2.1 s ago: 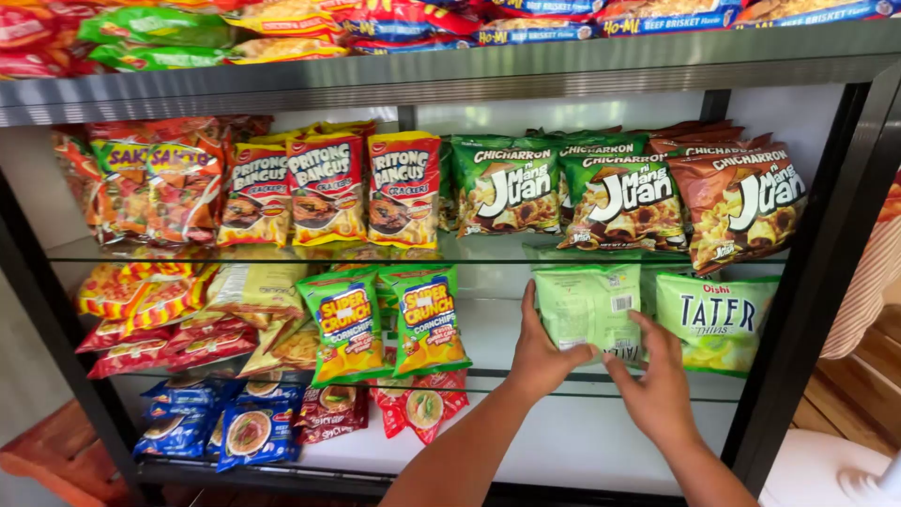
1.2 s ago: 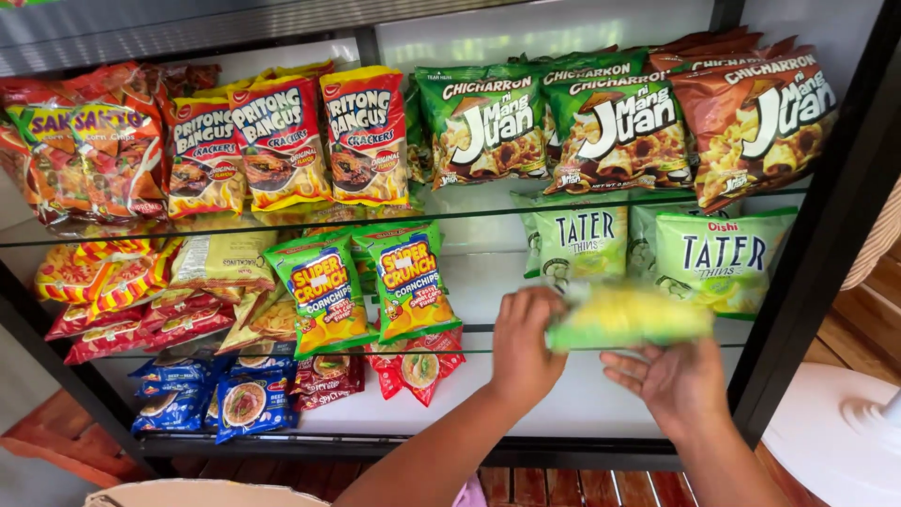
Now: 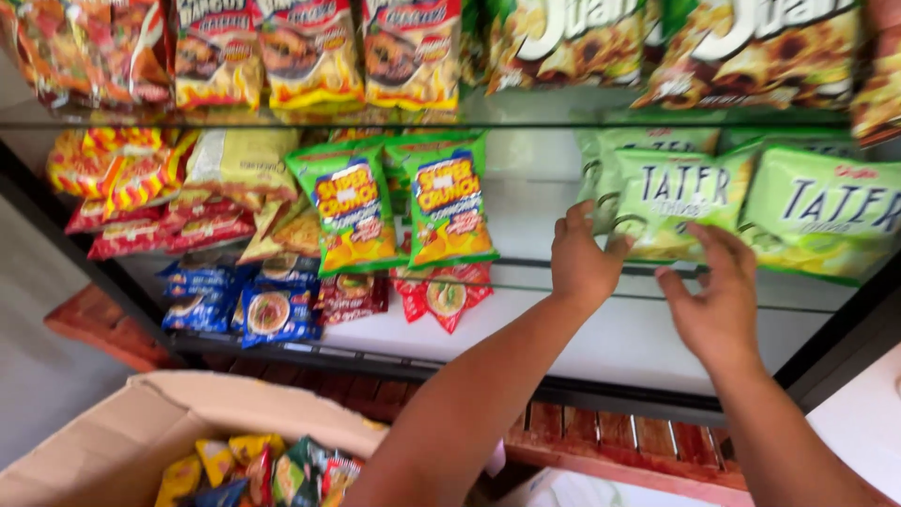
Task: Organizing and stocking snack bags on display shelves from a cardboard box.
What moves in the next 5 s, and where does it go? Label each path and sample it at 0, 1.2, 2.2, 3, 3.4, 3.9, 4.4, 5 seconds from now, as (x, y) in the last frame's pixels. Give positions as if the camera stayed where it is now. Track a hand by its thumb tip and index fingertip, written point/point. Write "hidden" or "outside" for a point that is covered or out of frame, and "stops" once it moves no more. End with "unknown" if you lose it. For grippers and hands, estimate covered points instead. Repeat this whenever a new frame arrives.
orange and light blue snack bag: hidden outside (284, 473) stops
dark green Piattos bag: hidden outside outside outside outside outside outside (257, 492)
left hand: (627, 239)/(585, 203) outside outside outside outside outside outside outside/(284, 502)
right hand: (661, 274)/(689, 227) outside outside outside outside outside outside outside

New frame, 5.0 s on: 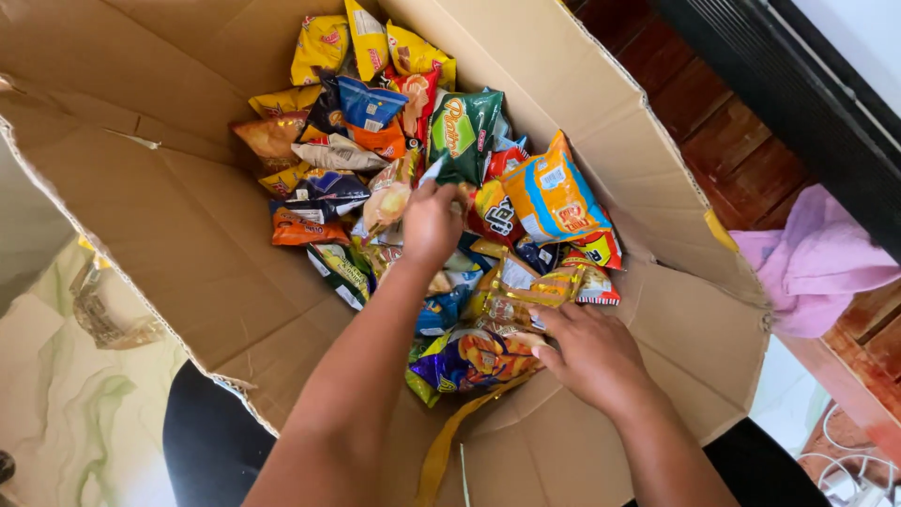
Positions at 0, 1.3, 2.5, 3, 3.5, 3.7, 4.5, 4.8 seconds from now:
navy and yellow Piattos bag: hidden (508, 250) (528, 284) (526, 312) (580, 414) (606, 417) (889, 458) outside
navy and yellow Piattos bag: (334, 190) (334, 190) (333, 202) (404, 157) (671, 482) (725, 503) hidden hidden
dark green Piattos bag: (445, 176) (521, 368) (474, 290) hidden hidden hidden hidden hidden
gold Crispy Patata bag: (387, 200) (403, 213) (403, 213) (403, 213) (403, 213) (403, 213) hidden hidden
red Okeji snack bag: (496, 214) (477, 209) (475, 212) hidden hidden hidden hidden hidden
left hand: (452, 208)/(460, 202) (498, 243)/(479, 235) (315, 225)/(317, 202) (400, 221)/(405, 205) outside unknown
right hand: (538, 351)/(538, 309) (564, 374)/(530, 349) (544, 298)/(570, 260) (548, 285)/(560, 269) (669, 334)/(650, 301) (711, 401)/(732, 306) outside outside

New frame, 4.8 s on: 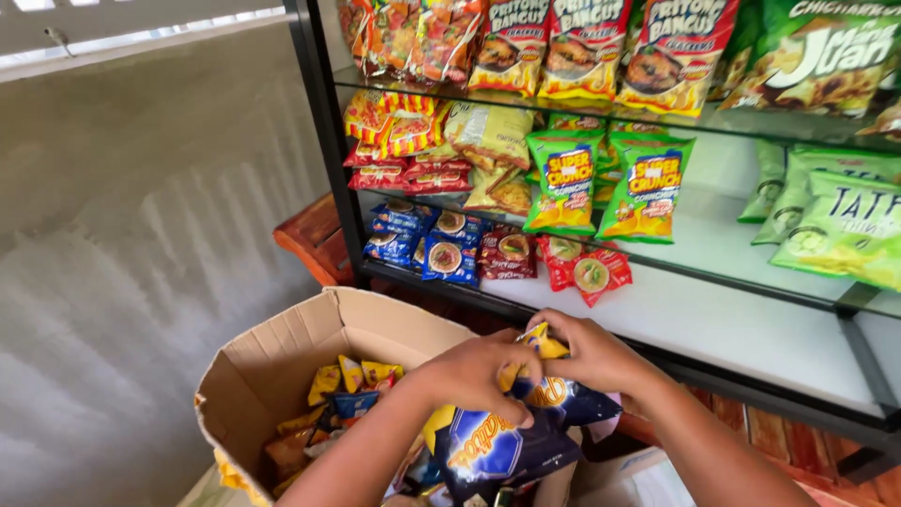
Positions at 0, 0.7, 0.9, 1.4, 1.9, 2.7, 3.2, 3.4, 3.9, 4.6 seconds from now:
light green Tater Thins bag: (849, 225) (849, 225) (849, 225) (849, 225) (849, 225) (849, 225) (849, 225) (849, 225) (849, 225) (872, 245)
navy and yellow Piattos bag: (570, 387) (714, 274) (762, 271) (766, 231) (732, 219) (759, 209) stops
navy and yellow Piattos bag: (493, 448) (671, 345) (698, 342) (715, 345) (688, 312) (765, 249) (762, 186) (752, 191) (745, 178) (751, 177)
left hand: (522, 427)/(536, 380) (650, 290)/(686, 292) (680, 283)/(714, 287) (718, 289)/(710, 259) (688, 261)/(683, 237) (720, 251)/(695, 243) (707, 201)/(717, 189) (708, 213)/(722, 198) (710, 218)/(722, 189) (812, 272)/(790, 224)
right hand: (536, 371)/(529, 335) (736, 346)/(721, 321) (749, 332)/(796, 284) (793, 262)/(810, 235) (762, 261)/(751, 236) (784, 268)/(837, 240) (760, 214)/(795, 170) (769, 220)/(766, 189) (737, 243)/(750, 204) (868, 289)/outside

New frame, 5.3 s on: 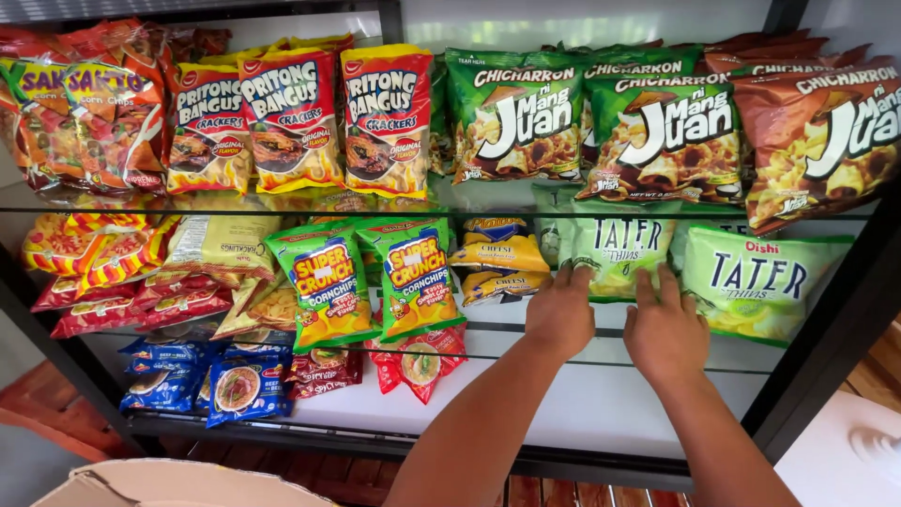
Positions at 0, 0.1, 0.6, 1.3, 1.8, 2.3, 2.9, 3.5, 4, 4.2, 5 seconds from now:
light green Tater Thins bag: (619, 253) (620, 252) (595, 255) (606, 261) (616, 264) (643, 251) (628, 263) (604, 270) hidden hidden hidden
left hand: (586, 312)/(588, 273) (587, 311)/(588, 272) (584, 321)/(593, 273) (618, 339)/(614, 274) (612, 323)/(621, 275) (627, 277)/(635, 248) (607, 327)/(616, 270) (606, 344)/(620, 272) (455, 494)/(454, 440) outside outside
right hand: (633, 314)/(643, 273) (627, 309)/(641, 272) (620, 323)/(638, 283) (674, 312)/(709, 282) (675, 331)/(712, 300) (673, 329)/(687, 285) (658, 341)/(670, 305) (650, 352)/(663, 323) (496, 461)/(495, 427) outside outside

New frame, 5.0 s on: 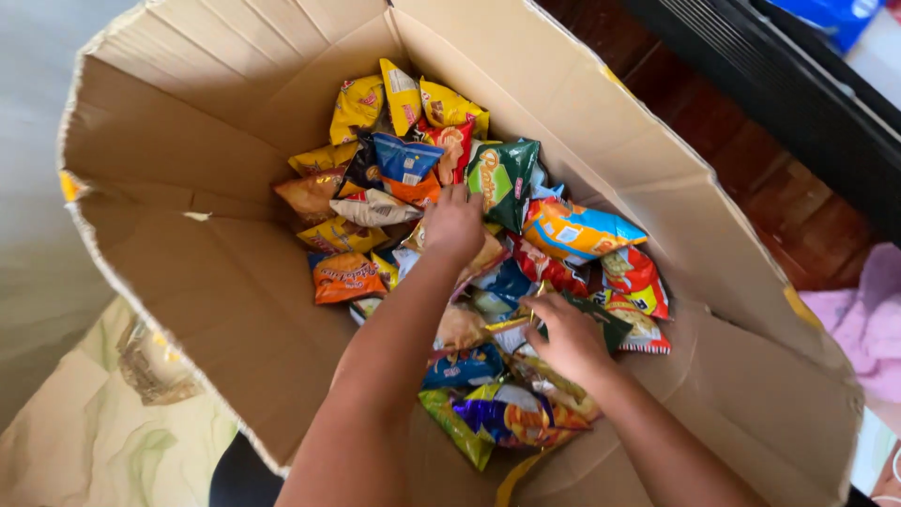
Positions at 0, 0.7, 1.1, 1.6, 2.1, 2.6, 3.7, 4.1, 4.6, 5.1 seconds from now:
navy fun size Piattos bag: (363, 158) (397, 178) (443, 184) (627, 308) (603, 351) (572, 405) (618, 328) (622, 321) (621, 333) (600, 329)
purple and orange snack bag: (518, 417) (518, 417) (518, 417) (518, 417) (518, 417) (518, 417) (518, 417) (543, 336) (482, 238) (482, 238)
dark green Piattos bag: (591, 324) (591, 324) (591, 324) (597, 334) (602, 341) (416, 164) stops
gold Crispy Patata bag: (476, 256) (492, 309) (497, 299) (520, 309) (486, 276) (378, 182) (342, 167) stops
gold Crispy Patata bag: (462, 327) (462, 327) (462, 327) (462, 327) (455, 321) (416, 245) hidden hidden hidden hidden
left hand: (475, 224)/(478, 204) (394, 188)/(352, 174) (428, 208)/(417, 191) (561, 281)/(569, 265) (555, 385)/(568, 328) (401, 242)/(380, 216) (464, 234)/(447, 208) (515, 343)/(516, 324) (526, 331)/(538, 322) (507, 370)/(516, 348)
right hand: (524, 333)/(522, 304) (511, 314)/(507, 296) (519, 325)/(514, 308) (654, 318)/(644, 299) (610, 373)/(625, 348) (587, 420)/(583, 377) (639, 355)/(645, 314) (636, 344)/(646, 297) (633, 345)/(643, 304) (615, 354)/(618, 307)

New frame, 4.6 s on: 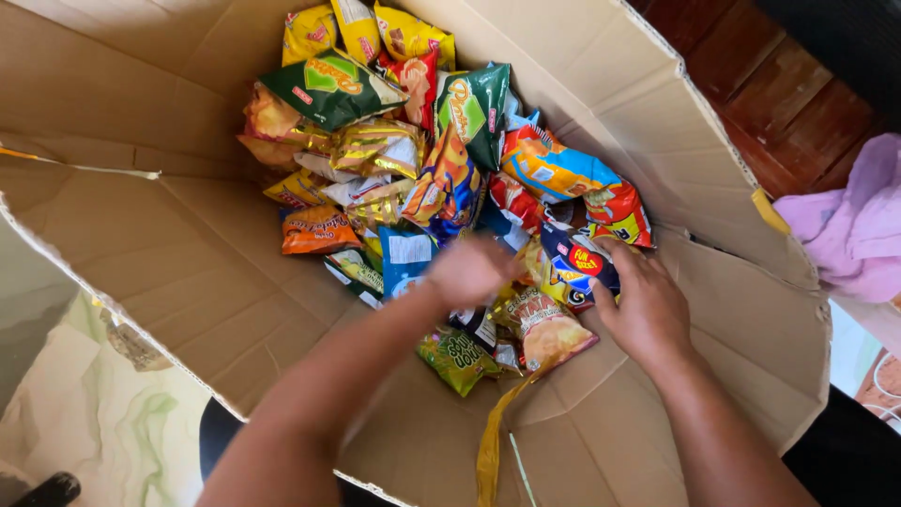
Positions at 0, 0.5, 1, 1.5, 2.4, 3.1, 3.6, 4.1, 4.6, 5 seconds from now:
navy fun size Piattos bag: (577, 268) (556, 266) (586, 241) (739, 396) hidden hidden hidden hidden hidden hidden
navy fun size Piattos bag: hidden (490, 322) (567, 357) (586, 437) hidden hidden hidden hidden hidden hidden
left hand: (491, 280)/(503, 270) (481, 322)/(490, 301) (526, 319)/(533, 323) (527, 313)/(532, 319) unknown
right hand: (595, 282)/(603, 238) (577, 293)/(577, 244) (611, 290)/(604, 253) (715, 452)/(684, 365) unknown

